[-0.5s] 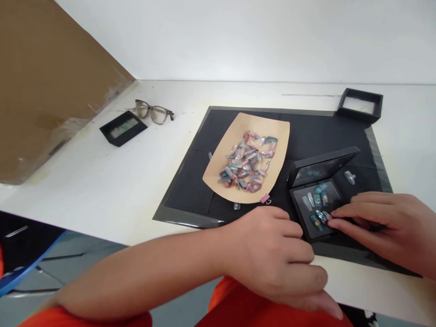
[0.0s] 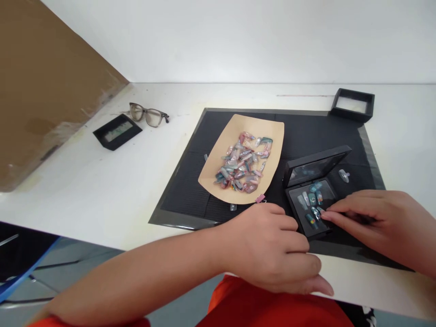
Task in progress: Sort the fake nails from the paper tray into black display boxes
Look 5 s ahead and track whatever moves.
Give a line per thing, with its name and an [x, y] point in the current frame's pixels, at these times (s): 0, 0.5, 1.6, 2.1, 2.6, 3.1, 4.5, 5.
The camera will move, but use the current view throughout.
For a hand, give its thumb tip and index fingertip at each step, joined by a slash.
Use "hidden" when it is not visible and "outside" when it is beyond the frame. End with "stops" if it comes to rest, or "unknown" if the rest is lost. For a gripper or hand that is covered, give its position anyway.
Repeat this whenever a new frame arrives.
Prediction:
tan paper tray of fake nails: [242, 159] [242, 159] [242, 159] [242, 159] [242, 159] [242, 159] [242, 159] [254, 158]
left hand: [336, 284]/[306, 260] [332, 295]/[308, 265] [331, 299]/[308, 269] [331, 313]/[306, 270] [328, 302]/[307, 268] [327, 303]/[305, 268] [232, 142]/[212, 163] [221, 182]/[235, 165]
right hand: [327, 215]/[326, 218] [337, 203]/[316, 190] [343, 189]/[340, 192] [336, 200]/[329, 206] [332, 189]/[324, 190] [334, 193]/[326, 188] [357, 197]/[353, 187] unknown

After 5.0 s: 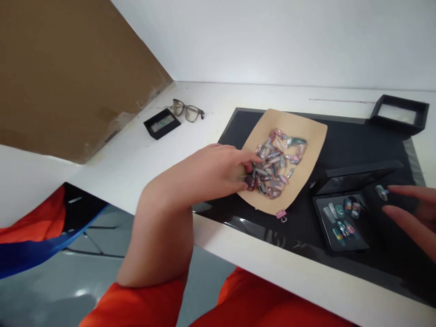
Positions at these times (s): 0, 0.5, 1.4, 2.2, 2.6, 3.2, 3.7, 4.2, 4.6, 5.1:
teal glitter fake nail: hidden hidden [277, 161] [314, 178] [322, 193] [400, 259] [401, 290] [392, 275] [392, 237] [359, 230]
left hand: [247, 181]/[260, 166] [259, 163]/[269, 151] [272, 163]/[284, 153] [316, 191]/[329, 174] [346, 217]/[322, 204] unknown

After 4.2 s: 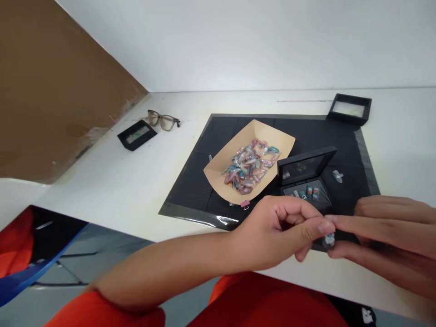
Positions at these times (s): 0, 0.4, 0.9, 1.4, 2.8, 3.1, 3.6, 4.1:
teal glitter fake nail: [330, 239] [340, 210] [323, 212] [319, 209] hidden hidden [320, 207] [320, 207]
left hand: [366, 237]/[322, 243] [325, 194]/[289, 244] [335, 312]/[276, 305] [344, 321]/[286, 311] outside/[332, 312] outside/[332, 312] outside outside
right hand: [341, 247]/[328, 235] [344, 216]/[333, 206] [326, 220]/[314, 209] [324, 212]/[310, 207] [323, 200]/[306, 182] [321, 202]/[302, 189] [328, 190]/[313, 188] [326, 190]/[309, 194]

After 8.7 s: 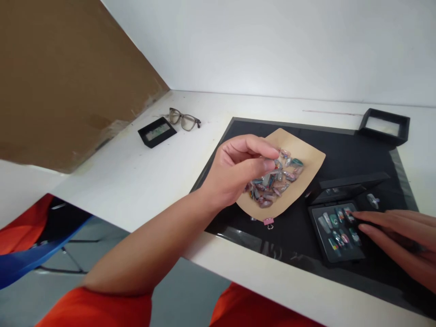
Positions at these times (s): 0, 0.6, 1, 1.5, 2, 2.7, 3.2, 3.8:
blue and orange fake nail: [268, 175] [274, 178] [305, 247] outside [402, 307] [387, 294] [377, 241] [359, 234]
right hand: [370, 227]/[346, 218] [373, 227]/[352, 222] [372, 237]/[350, 230] outside/[380, 279] [414, 322]/[382, 286] [395, 309]/[375, 286] [378, 250]/[367, 236] [366, 245]/[350, 221]

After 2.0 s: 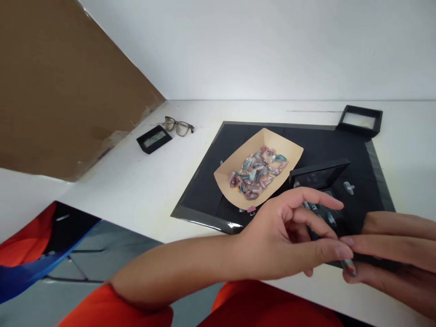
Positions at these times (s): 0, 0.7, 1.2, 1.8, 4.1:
black hinged display box: [318, 183] [318, 183] [318, 183] [318, 183] [341, 218]
blue and orange fake nail: [349, 265] [342, 259] [349, 222] [337, 218] hidden
left hand: [389, 302]/[340, 210] [372, 275]/[346, 213] [321, 240]/[317, 273] [282, 200]/[287, 254] [347, 252]/[350, 214]
right hand: [351, 272]/[337, 252] [343, 267]/[334, 254] [346, 228]/[344, 220] [340, 227]/[331, 208] [360, 182]/[353, 173]

